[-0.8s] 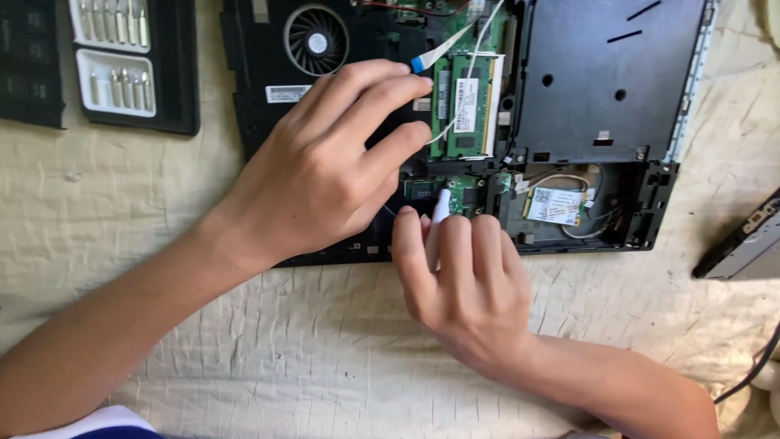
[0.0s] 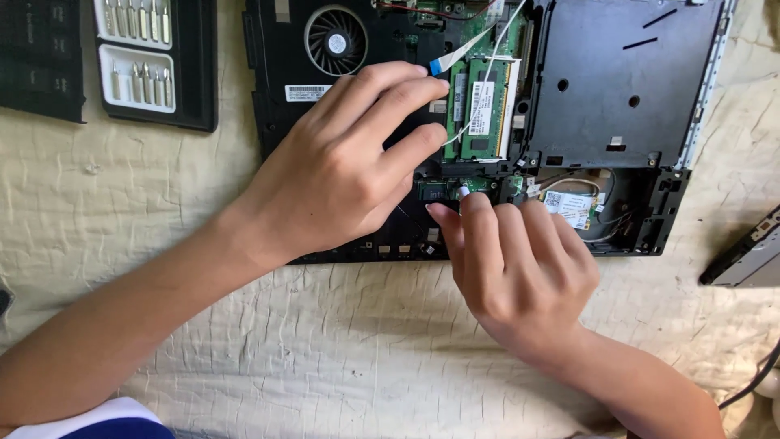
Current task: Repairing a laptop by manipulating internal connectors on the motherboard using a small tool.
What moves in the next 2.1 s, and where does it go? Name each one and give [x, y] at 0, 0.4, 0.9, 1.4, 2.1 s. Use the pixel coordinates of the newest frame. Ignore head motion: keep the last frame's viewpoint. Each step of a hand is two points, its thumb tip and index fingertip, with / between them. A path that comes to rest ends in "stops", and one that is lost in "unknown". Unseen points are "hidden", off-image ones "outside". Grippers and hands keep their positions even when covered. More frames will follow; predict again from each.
small white screwdriver: [463, 194] [465, 191] [468, 198] [476, 190] [482, 185]
left hand: [410, 149]/[427, 133] [411, 146]/[433, 130] [409, 154]/[435, 129] [414, 152]/[441, 128] [413, 150]/[442, 125]
right hand: [450, 193]/[469, 197] [448, 193]/[461, 187] [441, 205]/[455, 186] [481, 206]/[462, 173] [488, 177]/[487, 166]

